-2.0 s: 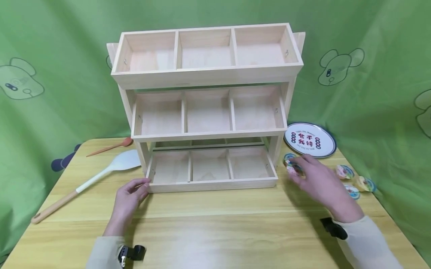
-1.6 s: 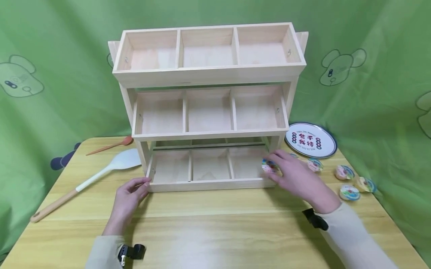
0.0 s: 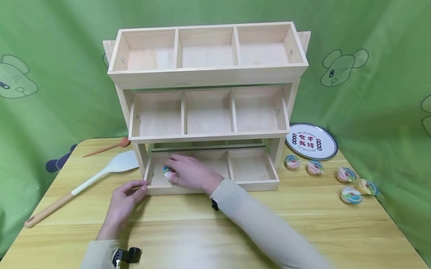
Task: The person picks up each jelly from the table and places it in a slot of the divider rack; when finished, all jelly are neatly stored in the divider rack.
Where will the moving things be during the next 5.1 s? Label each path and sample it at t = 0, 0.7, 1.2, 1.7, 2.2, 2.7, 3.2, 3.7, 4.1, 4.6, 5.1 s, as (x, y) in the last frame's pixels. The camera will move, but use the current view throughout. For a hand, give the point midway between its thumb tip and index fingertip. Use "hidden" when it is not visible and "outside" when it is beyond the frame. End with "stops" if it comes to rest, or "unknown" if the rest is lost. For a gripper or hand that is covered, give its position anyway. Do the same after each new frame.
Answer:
pink jelly cup with rainbow lid: (169, 173) (154, 178) stops
right hand: (179, 172) (164, 176) (163, 177) (169, 176) (186, 178) (208, 179) (223, 177) (239, 175) (253, 174) (266, 170) (274, 171)

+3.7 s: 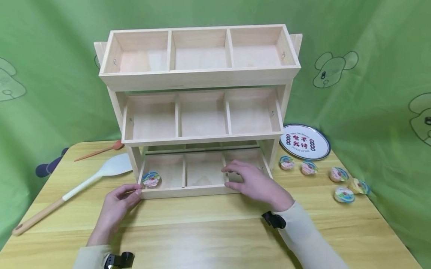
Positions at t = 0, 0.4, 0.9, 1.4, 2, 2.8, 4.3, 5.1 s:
right hand: (234, 177) (248, 175) (260, 172) (269, 172) (280, 171) (297, 168) (289, 161) (293, 163)

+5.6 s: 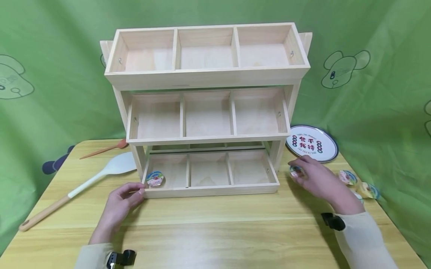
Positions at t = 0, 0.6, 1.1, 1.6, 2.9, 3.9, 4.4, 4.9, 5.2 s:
pink jelly cup with rainbow lid: (296, 171) (289, 174) (269, 174) (254, 175) (216, 174) (185, 175) (172, 176) stops
right hand: (299, 169) (292, 172) (273, 173) (260, 175) (222, 174) (192, 176) (181, 176) stops

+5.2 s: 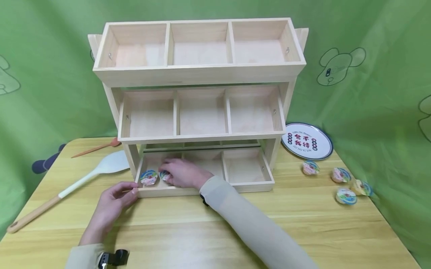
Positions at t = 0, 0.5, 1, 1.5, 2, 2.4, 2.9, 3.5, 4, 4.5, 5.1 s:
right hand: (174, 176) (184, 173) (205, 174) (222, 175) (237, 176) (251, 175) (271, 172) (301, 165) (312, 163) stops

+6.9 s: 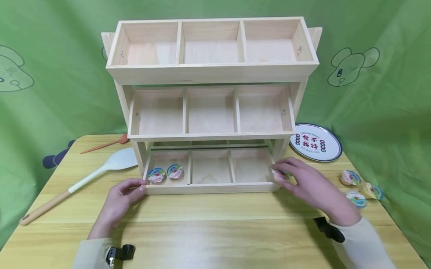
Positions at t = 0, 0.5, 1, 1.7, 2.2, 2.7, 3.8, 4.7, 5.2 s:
pink jelly cup with rainbow lid: (279, 174) (266, 172) (252, 169) (233, 169) (220, 171) (206, 173) (199, 174) stops
right hand: (283, 173) (270, 171) (257, 168) (238, 169) (223, 170) (212, 174) (205, 173) (220, 173) (237, 175)

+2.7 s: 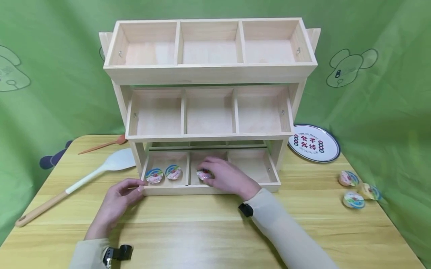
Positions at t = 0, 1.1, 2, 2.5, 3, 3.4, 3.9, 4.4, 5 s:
right hand: (211, 175) (203, 174) (219, 173) (235, 176) (250, 175) (268, 174) (296, 179) (328, 183) (357, 195)

